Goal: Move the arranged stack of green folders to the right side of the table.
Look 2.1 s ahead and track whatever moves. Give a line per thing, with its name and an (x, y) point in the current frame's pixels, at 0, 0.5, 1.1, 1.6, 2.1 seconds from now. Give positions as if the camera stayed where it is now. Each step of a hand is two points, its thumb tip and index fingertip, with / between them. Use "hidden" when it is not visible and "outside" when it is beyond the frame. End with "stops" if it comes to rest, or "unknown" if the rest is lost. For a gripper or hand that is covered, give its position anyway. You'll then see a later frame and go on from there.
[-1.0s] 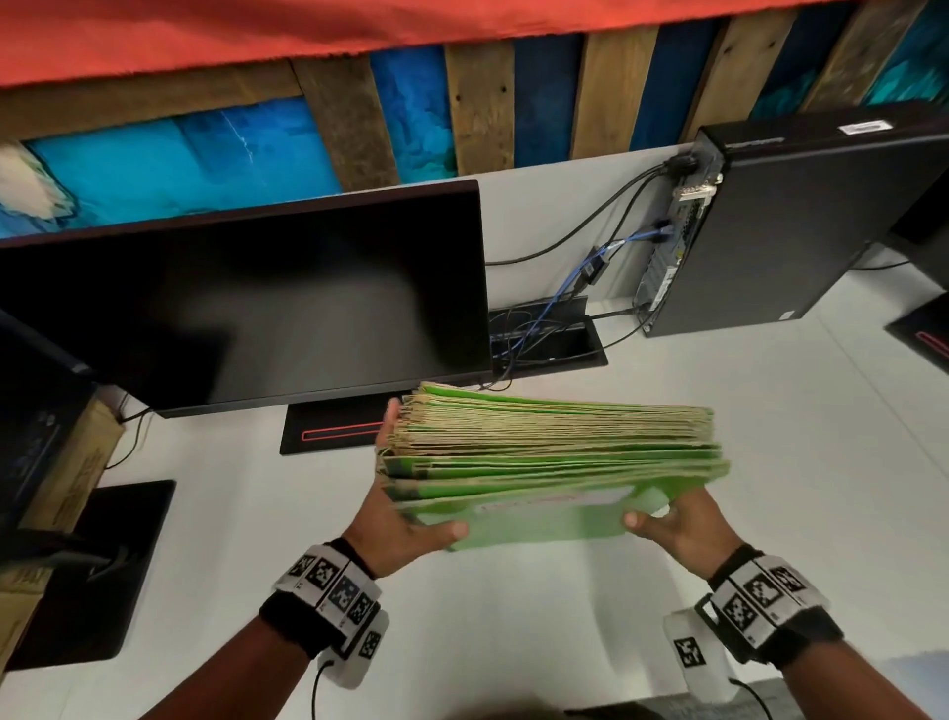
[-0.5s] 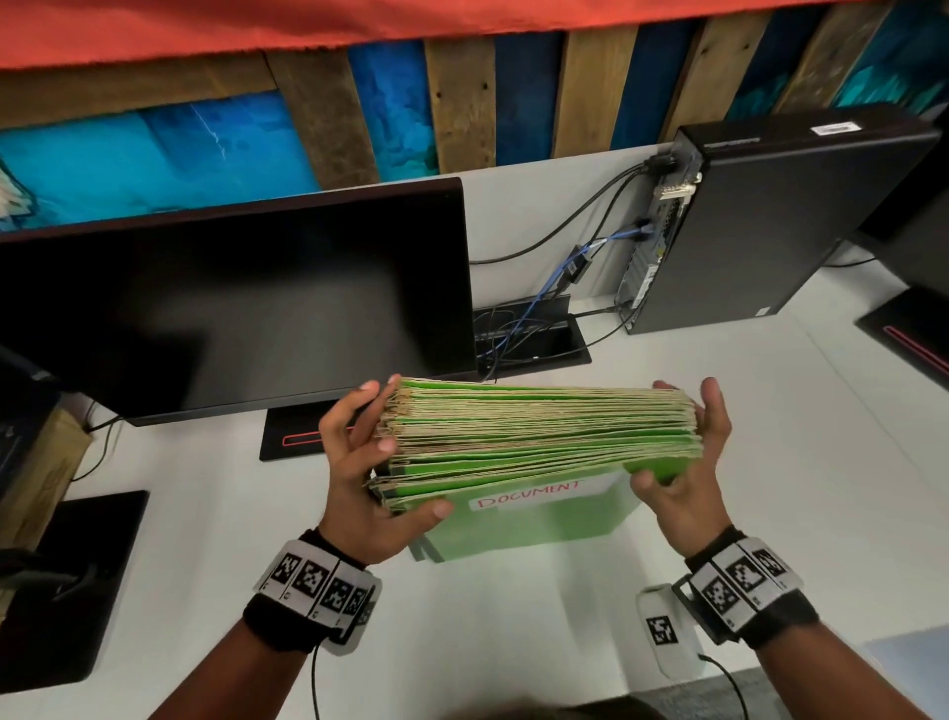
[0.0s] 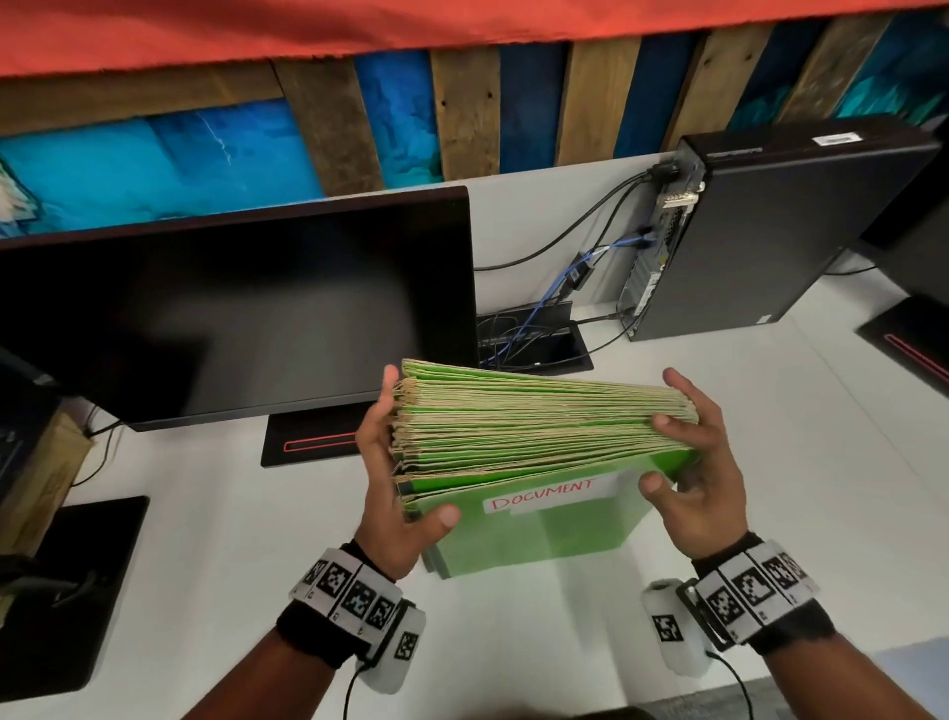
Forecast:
stack of green folders: (540, 468) (544, 490) (545, 506) (761, 547) (841, 484)
left hand: (467, 485)/(413, 396) (466, 540)/(433, 460) (485, 476)/(455, 436) (700, 479)/(658, 488) (769, 434)/(722, 451)
right hand: (639, 463)/(643, 423) (649, 497)/(627, 435) (614, 489)/(638, 458) (805, 474)/(810, 515) (867, 432)/(896, 456)

